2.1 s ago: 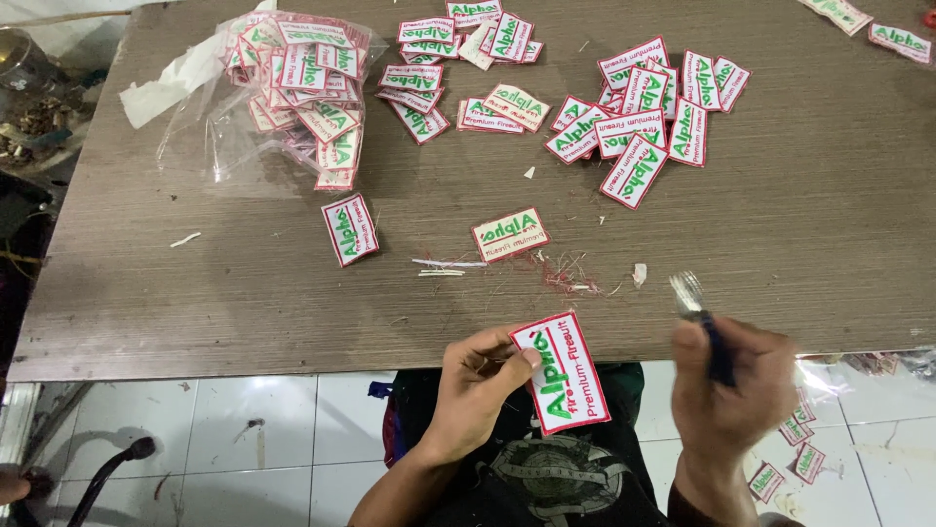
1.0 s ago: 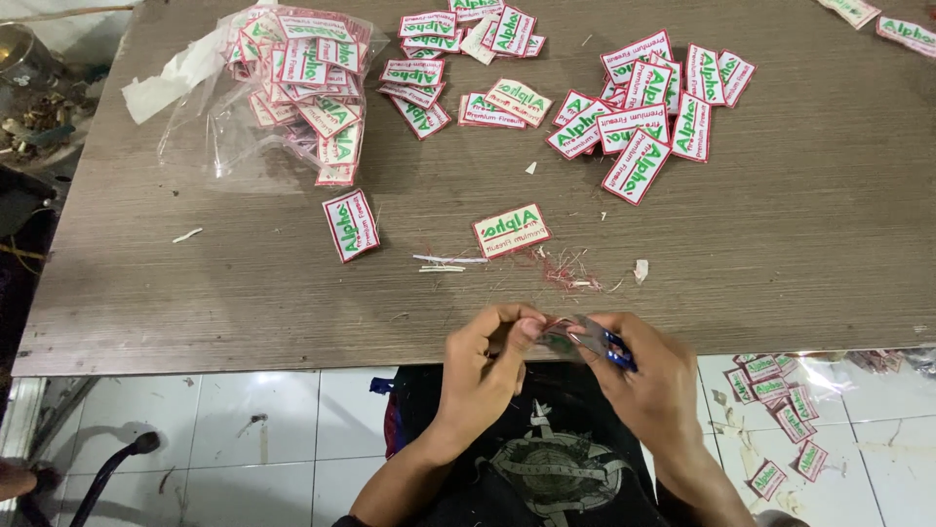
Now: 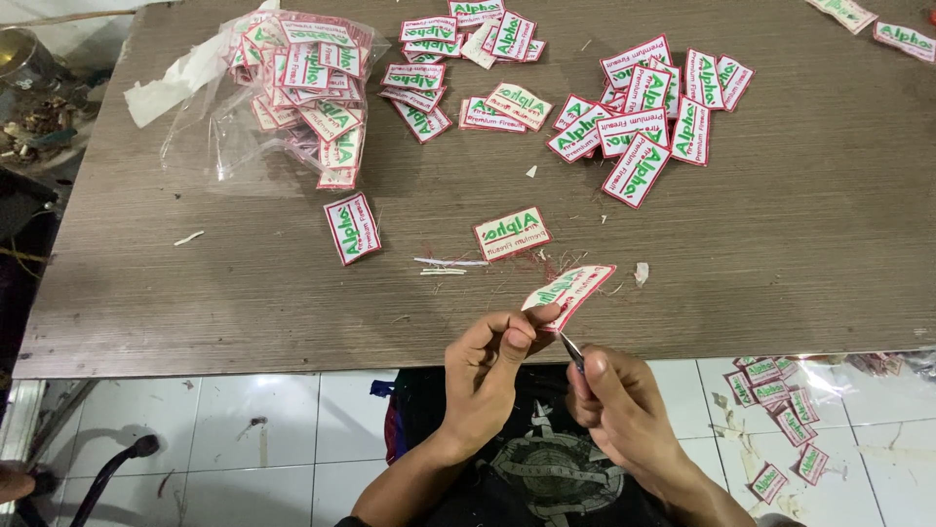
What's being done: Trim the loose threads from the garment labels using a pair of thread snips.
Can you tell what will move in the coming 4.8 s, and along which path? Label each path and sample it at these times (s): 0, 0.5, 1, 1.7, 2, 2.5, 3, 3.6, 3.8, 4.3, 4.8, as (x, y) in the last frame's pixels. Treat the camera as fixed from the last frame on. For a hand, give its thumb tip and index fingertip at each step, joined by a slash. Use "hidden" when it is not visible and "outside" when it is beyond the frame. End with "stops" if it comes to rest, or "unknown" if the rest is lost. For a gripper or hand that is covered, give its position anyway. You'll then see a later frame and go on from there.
red-bordered Alpha garment label: (567, 296) (571, 338) (566, 344) (583, 314) (577, 295) (588, 311) (580, 308) (583, 364) (556, 351) (546, 324) (553, 334)
blue-handled thread snips: (575, 356) (629, 343) (612, 344) (584, 358) (594, 358) (597, 360) (584, 355) (628, 433) (611, 411) (571, 359) (588, 348)
left hand: (523, 332)/(536, 336) (530, 341)/(530, 322) (516, 321)/(523, 327) (518, 339)/(527, 339) (521, 345)/(530, 343) (522, 346)/(528, 351) (539, 357)/(509, 340) (505, 329)/(517, 324) (486, 324)/(500, 334) (497, 326)/(509, 329) (510, 339)/(525, 334)
right hand: (595, 357)/(600, 400) (594, 327)/(602, 349) (574, 332)/(615, 310) (562, 370)/(599, 355) (569, 368)/(611, 351) (570, 370)/(614, 357) (562, 362)/(597, 353) (625, 405)/(620, 389) (599, 366)/(586, 362) (565, 372)/(589, 349) (564, 346)/(577, 334)

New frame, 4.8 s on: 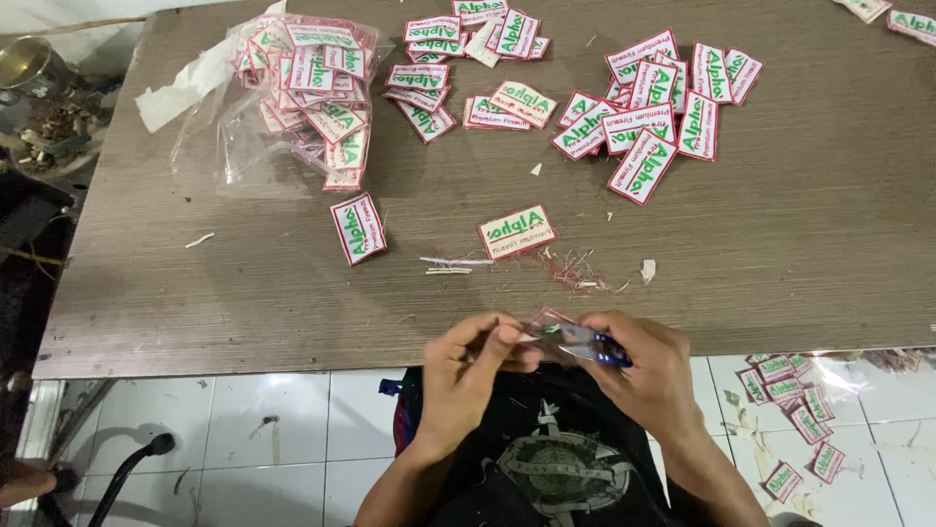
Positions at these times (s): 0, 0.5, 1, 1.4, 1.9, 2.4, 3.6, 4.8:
red-bordered Alpha garment label: (556, 331) (554, 330) (521, 309) (517, 308) (522, 310) (529, 317) (554, 377) (524, 322)
blue-handled thread snips: (592, 346) (611, 332) (601, 360) (588, 363) (624, 362) (681, 349) (609, 371) (604, 349)
left hand: (512, 336)/(528, 331) (554, 365)/(566, 349) (531, 339)/(538, 330) (526, 336)/(536, 326) (530, 336)/(539, 348) (534, 346)/(542, 347) (554, 369)/(560, 349) (521, 331)/(522, 357)
right hand: (568, 343)/(580, 331) (577, 318)/(590, 345) (578, 361)/(606, 354) (571, 363)/(602, 361) (578, 395)/(626, 336) (646, 324)/(624, 319) (576, 385)/(581, 343) (568, 342)/(569, 334)

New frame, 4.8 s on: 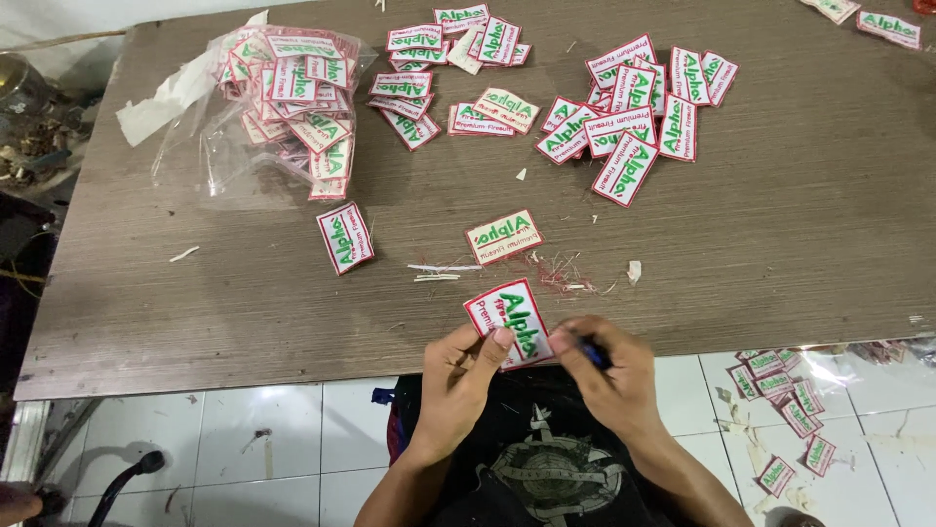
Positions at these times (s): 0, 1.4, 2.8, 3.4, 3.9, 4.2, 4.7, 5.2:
red-bordered Alpha garment label: (510, 325) (515, 326) (524, 350) (523, 381) (553, 324) (537, 324) (540, 338) (539, 337)
blue-handled thread snips: (591, 350) (582, 344) (566, 361) (582, 352) (625, 343) (582, 346) (588, 347) (586, 358)
left hand: (507, 335)/(509, 361) (514, 332)/(517, 308) (498, 330)/(502, 319) (513, 347)/(521, 343) (521, 350)/(527, 320) (514, 349)/(519, 319) (519, 351)/(526, 342) (519, 352)/(528, 339)
right hand: (554, 344)/(556, 336) (573, 365)/(559, 346) (543, 370)/(574, 344) (551, 357)/(578, 337) (613, 348)/(629, 330) (564, 360)/(602, 341) (568, 357)/(592, 343) (570, 363)/(587, 351)

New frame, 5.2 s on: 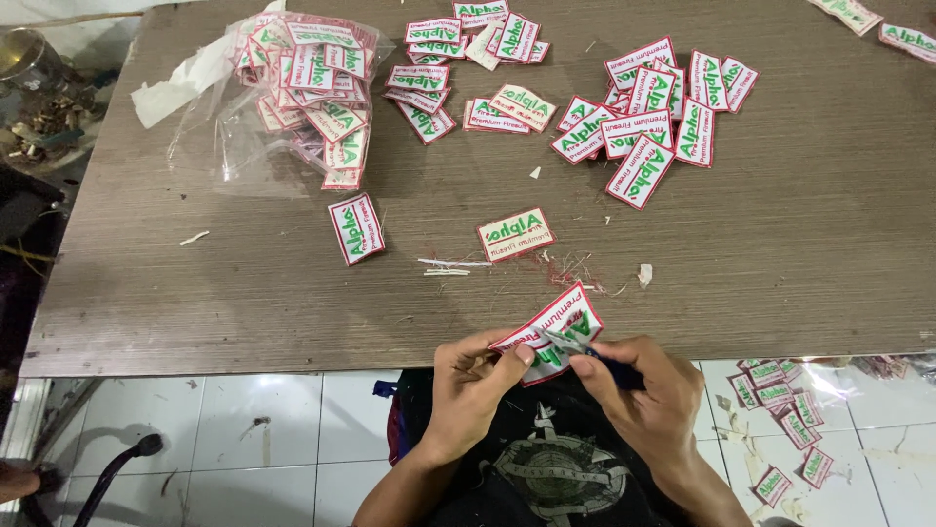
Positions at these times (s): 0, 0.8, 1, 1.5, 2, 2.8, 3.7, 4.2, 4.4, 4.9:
red-bordered Alpha garment label: (550, 335) (562, 318) (548, 322) (535, 334) (532, 349) (534, 350) (538, 372) (540, 361) (537, 356) (548, 374)
blue-handled thread snips: (597, 359) (645, 316) (631, 317) (573, 356) (573, 359) (569, 359) (579, 361) (587, 357) stops
left hand: (530, 349)/(539, 337) (436, 312)/(439, 261) (545, 367)/(553, 332) (521, 344)/(524, 351) (506, 343)/(510, 332) (512, 348)/(522, 349) (519, 350)/(528, 354) (521, 349)/(532, 346) (516, 348)/(526, 343) (537, 360)/(543, 345)
right hand: (580, 362)/(597, 351) (606, 322)/(628, 360) (594, 325)/(597, 339) (555, 363)/(584, 338) (549, 366)/(585, 345) (547, 370)/(584, 346) (564, 369)/(592, 350) (564, 367)/(598, 348) (565, 363)/(605, 346) (568, 362)/(603, 341)

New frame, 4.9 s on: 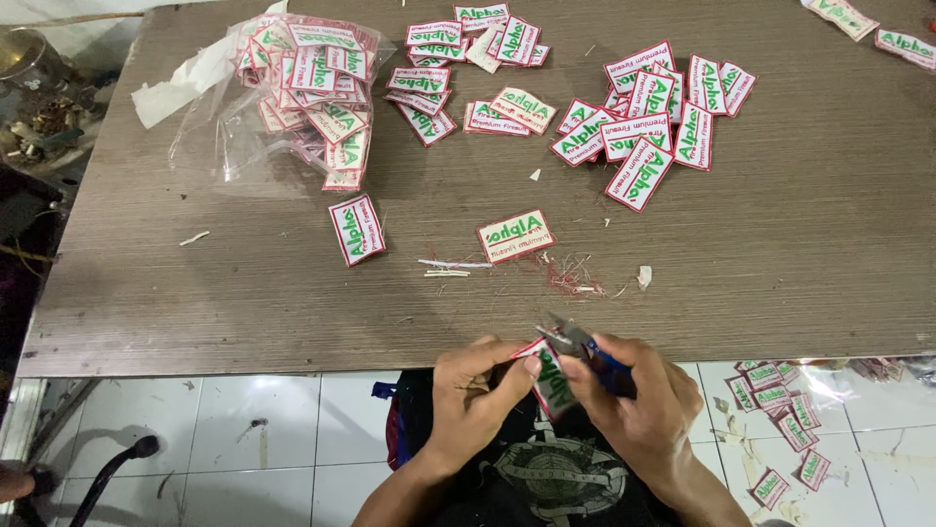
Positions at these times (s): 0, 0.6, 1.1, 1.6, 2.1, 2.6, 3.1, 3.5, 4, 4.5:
red-bordered Alpha garment label: (548, 375) (542, 364) (546, 361) (553, 381) (552, 373) (556, 323) (542, 340) (540, 357) stops
blue-handled thread snips: (591, 353) (582, 373) (577, 373) (623, 359) (604, 364) (628, 327) (590, 347) (584, 364) stops
left hand: (537, 361)/(543, 346) (526, 354)/(536, 363) (519, 353)/(533, 348) (526, 360)/(537, 354) (522, 353)/(535, 344) (541, 372)/(535, 313) (522, 347)/(534, 326) (521, 351)/(538, 349) (520, 354)/(529, 365) (503, 353)/(527, 375)
right hand: (568, 363)/(603, 342) (558, 380)/(589, 359) (560, 378)/(588, 370) (562, 395)/(624, 324) (562, 355)/(578, 375) (587, 330)/(565, 348) (567, 354)/(602, 337) (561, 375)/(598, 349) stops

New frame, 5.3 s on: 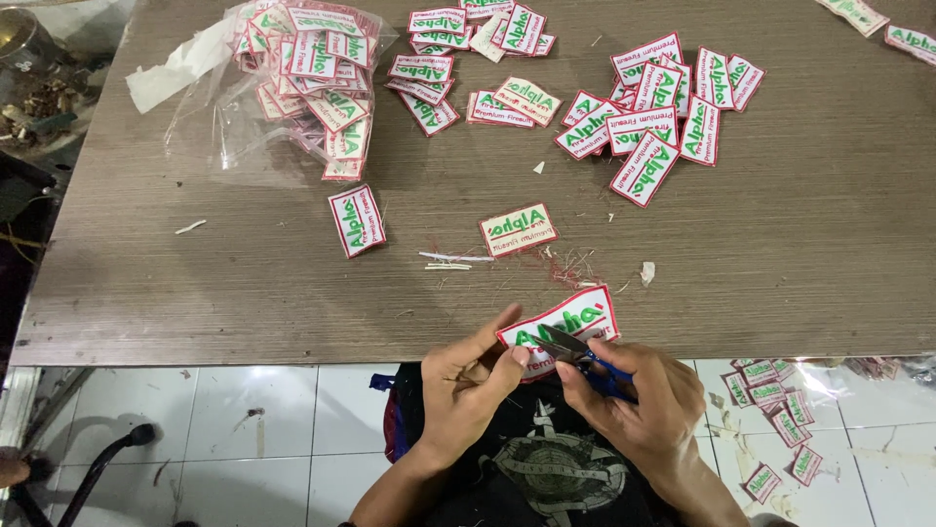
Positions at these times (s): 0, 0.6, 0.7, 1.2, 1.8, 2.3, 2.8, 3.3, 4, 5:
red-bordered Alpha garment label: (559, 332) (554, 337) (555, 338) (557, 367) (570, 363) (570, 327) (556, 316) (563, 319) (566, 321) (563, 336)
blue-handled thread snips: (588, 362) (585, 364) (581, 365) (614, 382) (662, 362) (606, 363) (589, 357) (629, 368) (562, 383) (645, 338)
left hand: (523, 352)/(512, 306) (522, 351)/(513, 305) (523, 352)/(509, 304) (540, 367)/(529, 314) (533, 359)/(534, 321) (525, 345)/(519, 310) (523, 347)/(514, 311) (516, 339)/(514, 311) (536, 358)/(526, 319) (542, 362)/(541, 325)
right hand: (562, 365)/(598, 348) (562, 367)/(601, 357) (565, 366)/(593, 359) (569, 352)/(578, 334) (626, 327)/(624, 327) (577, 372)/(612, 351) (566, 361)/(605, 350) (603, 385)/(623, 349) (603, 348)/(558, 340) (607, 323)/(605, 333)

